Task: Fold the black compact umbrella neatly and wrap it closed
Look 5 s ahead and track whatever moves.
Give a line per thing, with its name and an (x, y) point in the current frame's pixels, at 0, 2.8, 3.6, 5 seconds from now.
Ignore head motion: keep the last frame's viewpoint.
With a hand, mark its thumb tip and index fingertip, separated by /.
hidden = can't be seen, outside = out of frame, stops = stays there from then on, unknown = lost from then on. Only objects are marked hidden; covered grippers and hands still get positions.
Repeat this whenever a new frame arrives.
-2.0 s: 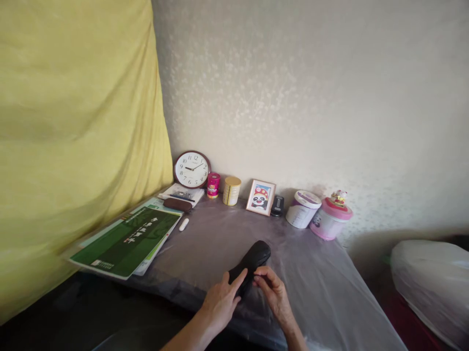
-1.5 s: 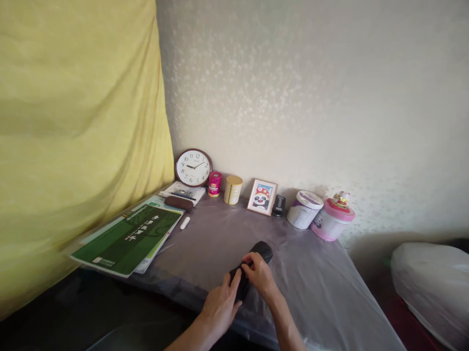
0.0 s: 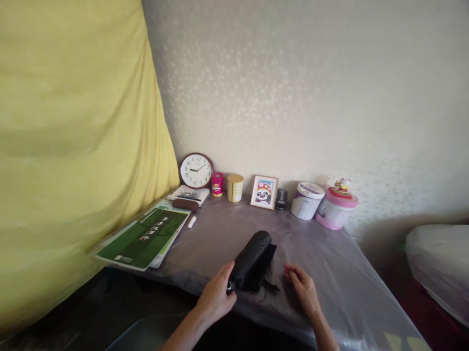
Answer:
black compact umbrella: (250, 260) (257, 250) (262, 260) (262, 263)
left hand: (229, 293)/(236, 263) (239, 280)/(246, 257) (236, 290)/(245, 256) (239, 281)/(256, 264)
right hand: (289, 269)/(284, 266) (275, 262)/(277, 272) (272, 233)/(265, 233) (264, 232)/(260, 233)

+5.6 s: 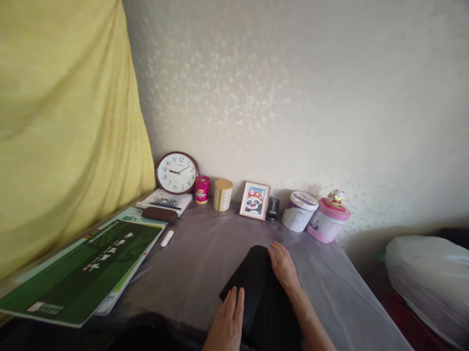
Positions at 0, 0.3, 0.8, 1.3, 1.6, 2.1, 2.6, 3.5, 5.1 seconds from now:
left hand: (225, 328)/(242, 291) (230, 349)/(241, 291) outside/(239, 291) (231, 350)/(241, 292) (228, 341)/(237, 293) (234, 333)/(252, 295) (227, 319)/(246, 295) (225, 347)/(238, 292) outside/(236, 295)
right hand: (271, 250)/(269, 246) (299, 291)/(297, 290) (289, 298)/(292, 292) (254, 262)/(255, 256) (248, 264)/(252, 256) (239, 274)/(233, 275) (247, 265)/(240, 265) unknown

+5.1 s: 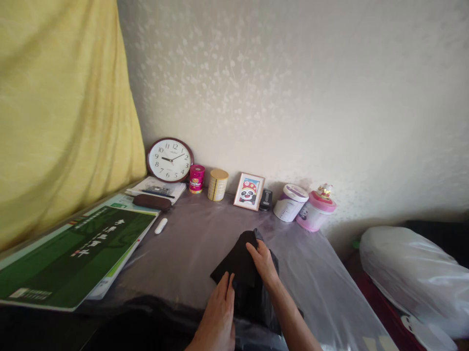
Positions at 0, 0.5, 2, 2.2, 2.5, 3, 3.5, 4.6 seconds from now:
black compact umbrella: (246, 274) (242, 274) (247, 273) (247, 272) (248, 273) (246, 272) (241, 270) (241, 264)
left hand: (224, 328)/(232, 278) (226, 305)/(225, 277) (224, 315)/(233, 271) (225, 311)/(232, 269) (225, 315)/(233, 271) (223, 317)/(234, 271) (223, 319)/(231, 276) (225, 291)/(233, 266)
right hand: (248, 242)/(247, 240) (239, 244)/(239, 242) (283, 257)/(279, 260) (280, 259)/(275, 264) (276, 264)/(272, 270) (269, 247)/(263, 252) (243, 235)/(244, 233) (246, 231)/(242, 230)

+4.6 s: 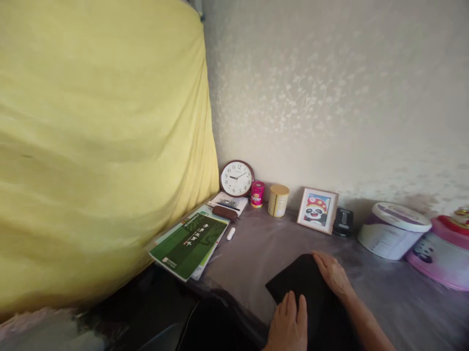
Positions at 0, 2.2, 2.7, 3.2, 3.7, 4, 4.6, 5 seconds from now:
black compact umbrella: (311, 297) (337, 323) (336, 324) (326, 320) (321, 315) (318, 311) (323, 316) (326, 319)
left hand: (294, 324)/(301, 297) (296, 350)/(297, 299) outside/(297, 299) outside/(297, 306) outside/(316, 316) (289, 333)/(311, 314) (287, 340)/(307, 311) outside/(307, 309)
right hand: (316, 258)/(310, 256) (398, 338)/(380, 331) (362, 308)/(354, 307) (310, 276)/(312, 271) (304, 279)/(299, 277) (302, 298)/(293, 294) (329, 261)/(322, 261) (388, 330)/(377, 337)

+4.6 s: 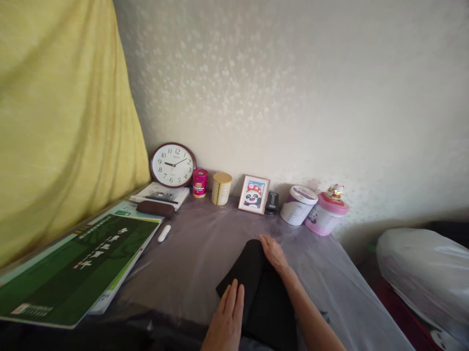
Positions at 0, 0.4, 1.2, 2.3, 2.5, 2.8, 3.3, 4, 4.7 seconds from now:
left hand: (224, 323)/(243, 287) (226, 343)/(242, 288) (228, 346)/(242, 291) (235, 326)/(245, 299) (232, 325)/(245, 297) (233, 325)/(242, 285) (236, 334)/(242, 285) (224, 338)/(240, 285) (225, 336)/(234, 290)
right hand: (262, 237)/(257, 238) (295, 278)/(288, 286) (250, 253)/(249, 248) (240, 280)/(232, 278) (244, 261)/(236, 261) (249, 242)/(242, 246) (289, 268)/(285, 268) (273, 267)/(269, 266) (244, 251)/(248, 246)

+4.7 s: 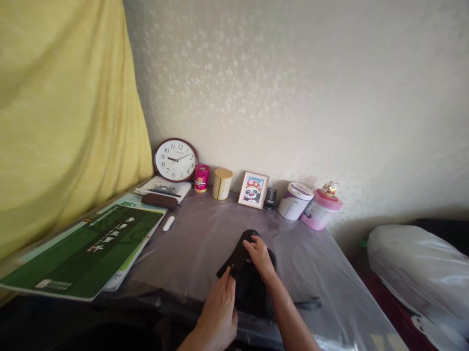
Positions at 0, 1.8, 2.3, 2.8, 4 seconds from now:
black compact umbrella: (248, 270) (254, 259) (262, 263) (257, 265) (257, 274)
left hand: (227, 312)/(235, 274) (237, 290)/(232, 251) (242, 289)/(233, 259) (239, 300)/(238, 262) (233, 312)/(236, 271)
right hand: (244, 241)/(247, 236) (286, 249)/(281, 248) unknown

